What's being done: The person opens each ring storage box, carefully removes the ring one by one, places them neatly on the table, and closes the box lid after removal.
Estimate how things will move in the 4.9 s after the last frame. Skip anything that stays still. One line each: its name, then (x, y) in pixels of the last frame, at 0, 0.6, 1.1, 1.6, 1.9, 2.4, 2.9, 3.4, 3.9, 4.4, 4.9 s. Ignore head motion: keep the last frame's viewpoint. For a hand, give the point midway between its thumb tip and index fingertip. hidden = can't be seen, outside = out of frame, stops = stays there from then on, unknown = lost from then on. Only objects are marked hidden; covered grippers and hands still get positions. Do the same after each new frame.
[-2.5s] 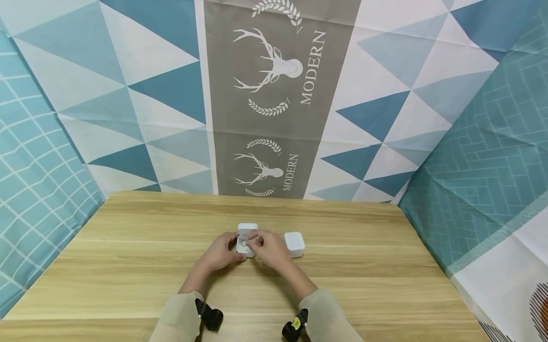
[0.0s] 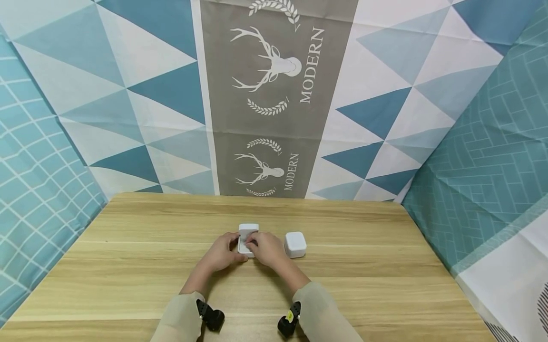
thin metal ring: hidden hidden (246, 246) (247, 246) (246, 246) (247, 247) (248, 249) (248, 251) (248, 253) (247, 257) (246, 259)
right hand: (240, 247) (240, 247) (243, 249) (244, 249) (243, 249) (243, 251) (244, 253) (245, 256) (246, 258) (244, 261) (244, 263)

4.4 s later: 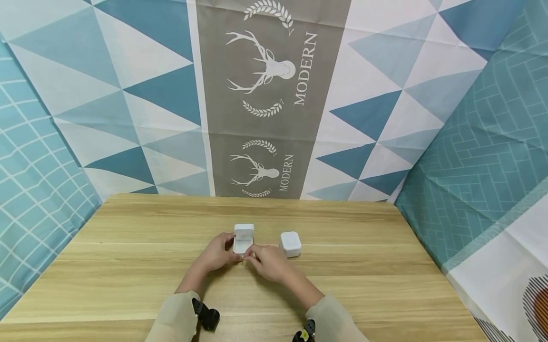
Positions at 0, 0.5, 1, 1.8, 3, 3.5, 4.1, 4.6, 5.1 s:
thin metal ring: (242, 256) (242, 259) (241, 261) (240, 267) (237, 273) (236, 276) stops
right hand: (240, 261) (239, 262) (238, 265) (235, 270) (232, 277) (231, 280) (231, 283) stops

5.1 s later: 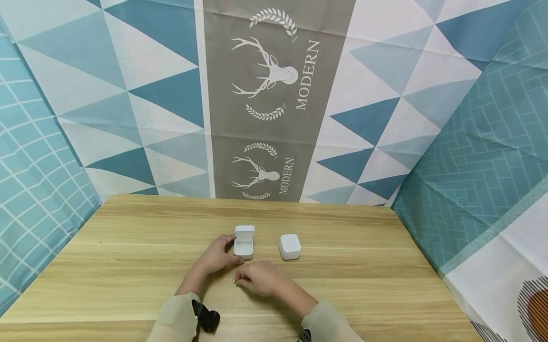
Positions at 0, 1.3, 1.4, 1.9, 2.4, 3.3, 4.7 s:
right hand: (230, 287) (246, 225) (245, 225) (241, 227) stops

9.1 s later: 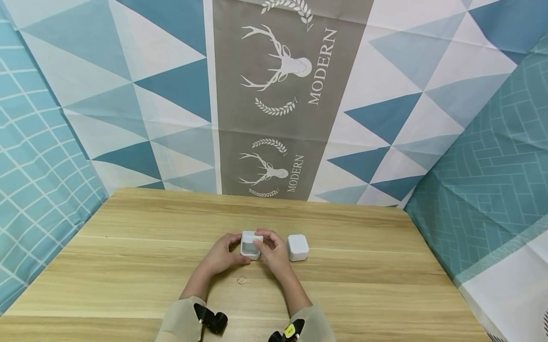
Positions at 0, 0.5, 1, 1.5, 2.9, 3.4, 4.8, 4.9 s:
right hand: (250, 239) (249, 240) (249, 241) (249, 242) (248, 243) (246, 247) stops

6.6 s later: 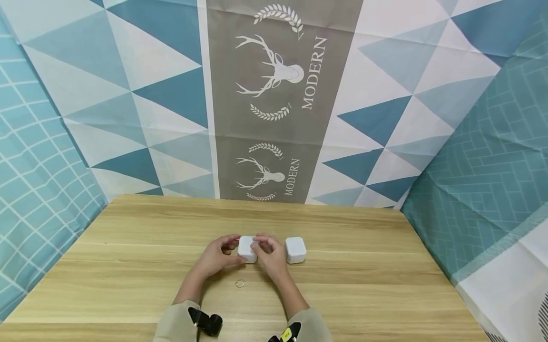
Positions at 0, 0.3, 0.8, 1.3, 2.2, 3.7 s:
left hand: (236, 249) (235, 248) (234, 245) (239, 245) (261, 250) (284, 254)
right hand: (247, 245) (247, 244) (250, 243) (252, 242) (266, 242) (297, 241)

